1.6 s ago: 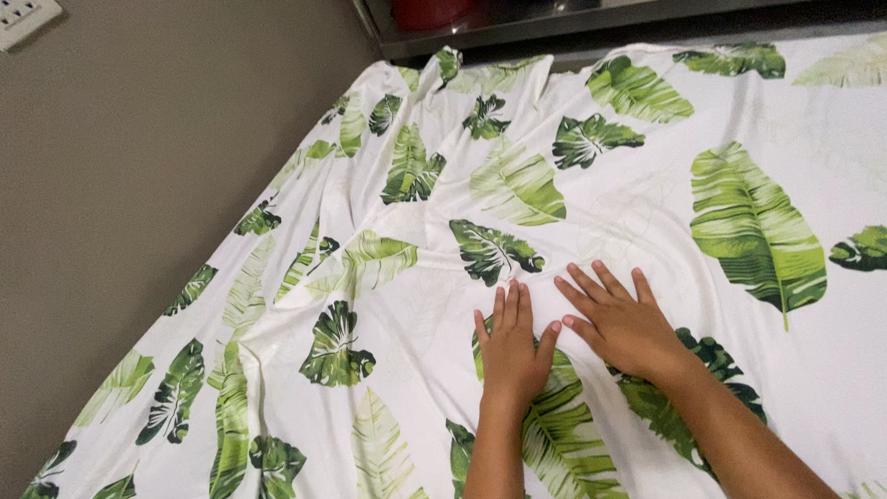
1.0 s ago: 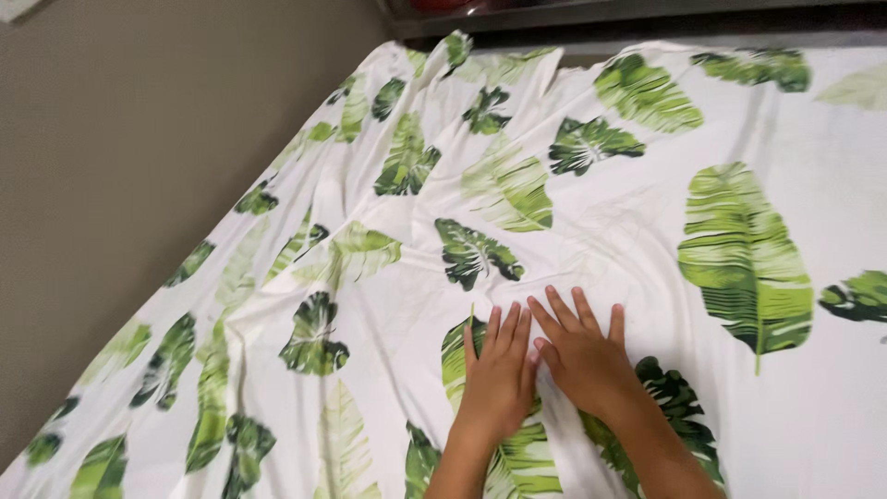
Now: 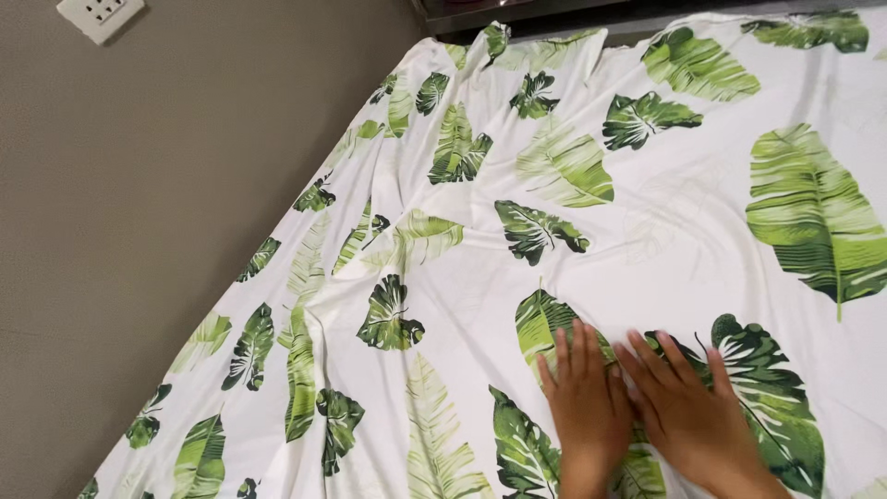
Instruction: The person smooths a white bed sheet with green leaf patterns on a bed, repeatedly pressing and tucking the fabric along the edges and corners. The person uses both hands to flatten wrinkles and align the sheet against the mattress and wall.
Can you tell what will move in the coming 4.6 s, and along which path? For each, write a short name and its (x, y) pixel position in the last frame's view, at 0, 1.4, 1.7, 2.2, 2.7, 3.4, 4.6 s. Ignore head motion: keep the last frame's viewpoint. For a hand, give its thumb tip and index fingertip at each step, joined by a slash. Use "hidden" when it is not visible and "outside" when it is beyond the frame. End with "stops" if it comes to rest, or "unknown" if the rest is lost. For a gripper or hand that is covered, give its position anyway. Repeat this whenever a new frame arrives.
white bed sheet with green leaf pattern: (541, 270) (595, 279) (587, 304) (557, 340) (555, 337) (589, 323) (569, 230)
left hand: (613, 368)/(585, 328) (676, 423)/(642, 375) (679, 425)/(647, 367) (657, 421)/(625, 362) (632, 378)/(600, 339) (645, 377)/(611, 343) (621, 280)/(596, 252)
right hand: (642, 402)/(626, 351) (686, 428)/(676, 370) (675, 428)/(656, 369) (657, 431)/(634, 375) (633, 379)/(617, 340) (656, 371)/(648, 330) (623, 277)/(618, 240)

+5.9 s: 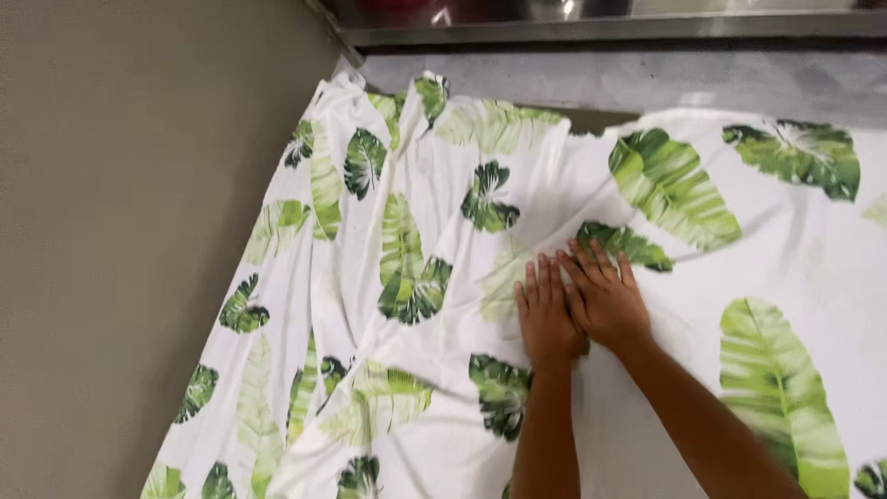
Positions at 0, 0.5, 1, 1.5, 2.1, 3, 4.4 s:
white bed sheet with green leaf pattern: (527, 333) (514, 276) (502, 244) (495, 224) (484, 214) (505, 188) (516, 196)
left hand: (570, 289)/(550, 260) (548, 234)/(530, 207) (537, 195)/(524, 168) (529, 163)/(518, 137) (528, 162)/(520, 140) (507, 84)/(502, 84) (543, 112)/(518, 95)
right hand: (569, 289)/(563, 252) (546, 227)/(538, 192) (534, 191)/(532, 157) (528, 155)/(527, 128) (530, 153)/(533, 126) (547, 76)/(550, 69) (593, 92)/(619, 51)

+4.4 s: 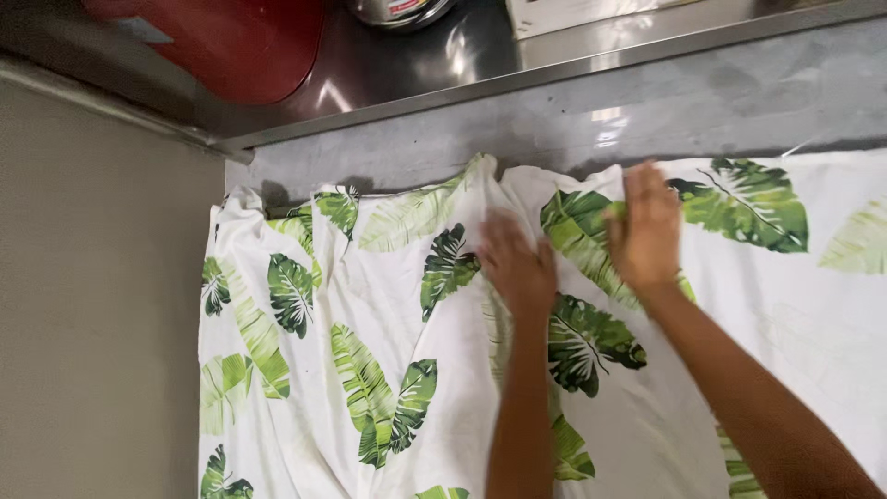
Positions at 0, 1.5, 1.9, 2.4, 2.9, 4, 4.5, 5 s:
white bed sheet with green leaf pattern: (541, 353) (605, 363) (606, 365) (592, 349) (583, 345) (559, 421) (503, 492) outside
left hand: (546, 235)/(509, 215) (698, 249)/(643, 209) (704, 247)/(651, 209) (744, 245)/(693, 202) (737, 251)/(690, 209) (726, 287)/(692, 240) (623, 439)/(590, 391) outside
right hand: (607, 210)/(632, 161) (808, 183)/(814, 177) (846, 199)/(849, 175) outside outside (744, 306)/(763, 253) (629, 416)/(633, 365) outside/(500, 498)

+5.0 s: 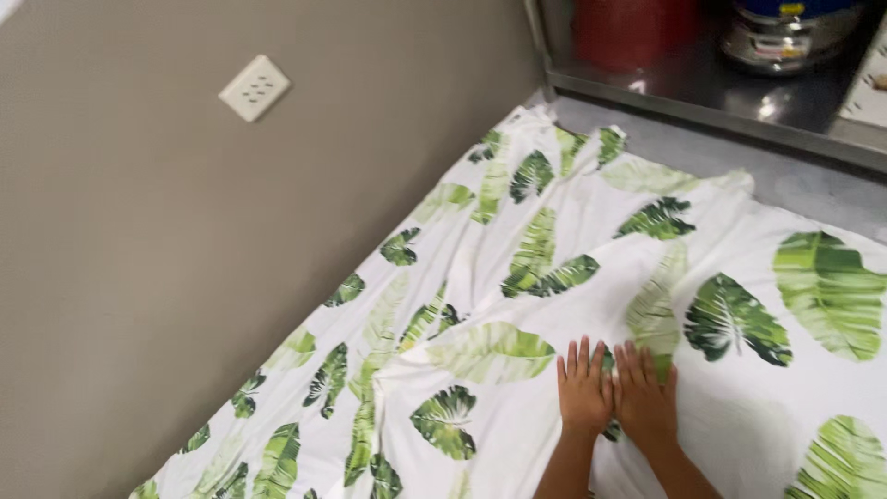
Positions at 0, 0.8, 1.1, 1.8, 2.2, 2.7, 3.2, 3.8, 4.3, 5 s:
white bed sheet with green leaf pattern: (554, 353) (547, 336) (542, 339) (540, 341) (527, 326) (514, 301) (496, 274) (489, 276) (490, 254) (496, 256)
left hand: (608, 376)/(599, 343) (566, 413)/(555, 383) (561, 410)/(550, 380) (543, 367)/(532, 340) (519, 315)/(509, 291) (500, 273)/(477, 260) (472, 262)/(452, 254) (441, 230)/(438, 231) (483, 224)/(464, 204) (458, 212)/(456, 214)
right hand: (614, 379)/(621, 348) (570, 411)/(574, 379) (565, 408)/(566, 375) (545, 367)/(544, 334) (523, 318)/(521, 290) (511, 287)/(509, 265) (491, 268)/(490, 243) (481, 259)/(484, 232) (481, 260)/(485, 232) (484, 252)/(495, 223)

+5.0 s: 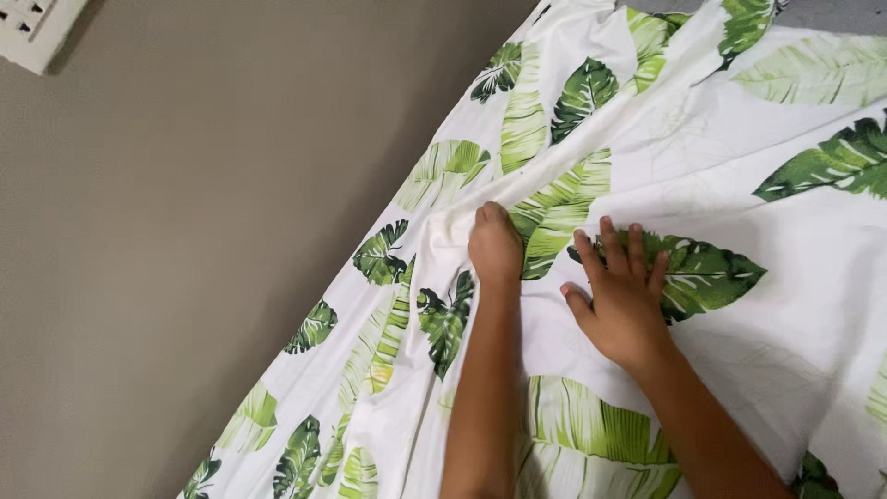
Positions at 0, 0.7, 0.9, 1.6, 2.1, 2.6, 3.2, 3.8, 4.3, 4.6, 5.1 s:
white bed sheet with green leaf pattern: (582, 291) (624, 269) (619, 256) (611, 267) (603, 283) (613, 281) (635, 283) (622, 325) (587, 328) (571, 305) (522, 260)
left hand: (502, 211)/(499, 213) (521, 134)/(515, 123) (577, 135)/(551, 105) (546, 117)/(519, 105) (507, 226)/(504, 217) (507, 178)/(488, 166) (498, 124)/(496, 140) (493, 125)/(490, 142) (479, 126)/(475, 145) (462, 117)/(459, 140) (419, 81)/(419, 109)
right hand: (563, 292)/(578, 237) (566, 293)/(581, 234) (568, 287)/(582, 229) (575, 286)/(599, 235) (596, 298)/(615, 244) (595, 298)/(612, 244) (602, 286)/(619, 236) (591, 229)/(610, 178) (528, 184)/(555, 119) (509, 157)/(523, 102) (476, 90)/(478, 54)

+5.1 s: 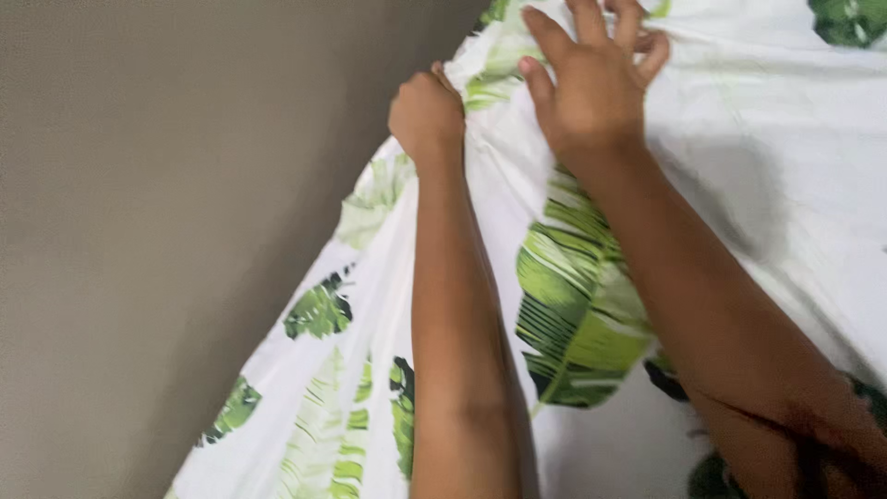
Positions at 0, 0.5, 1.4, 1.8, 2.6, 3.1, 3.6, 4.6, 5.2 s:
white bed sheet with green leaf pattern: (575, 277) (537, 220) (552, 208) (540, 200) (513, 211) (534, 209) (523, 215) (482, 217) (566, 216)
left hand: (438, 61)/(437, 97) (407, 51)/(424, 89) (417, 124)/(405, 120) (472, 107)/(431, 69) (433, 127)/(435, 136) (433, 129)/(454, 127) (388, 114)/(408, 126) (356, 136)/(352, 131) (481, 101)/(453, 54)
right hand: (524, 64)/(528, 14) (527, 17)/(525, 16) (569, 66)/(597, 5) outside (475, 86)/outside (504, 70)/(500, 72) (534, 21)/(528, 12) (473, 19)/(451, 3) (474, 74)/(463, 12)

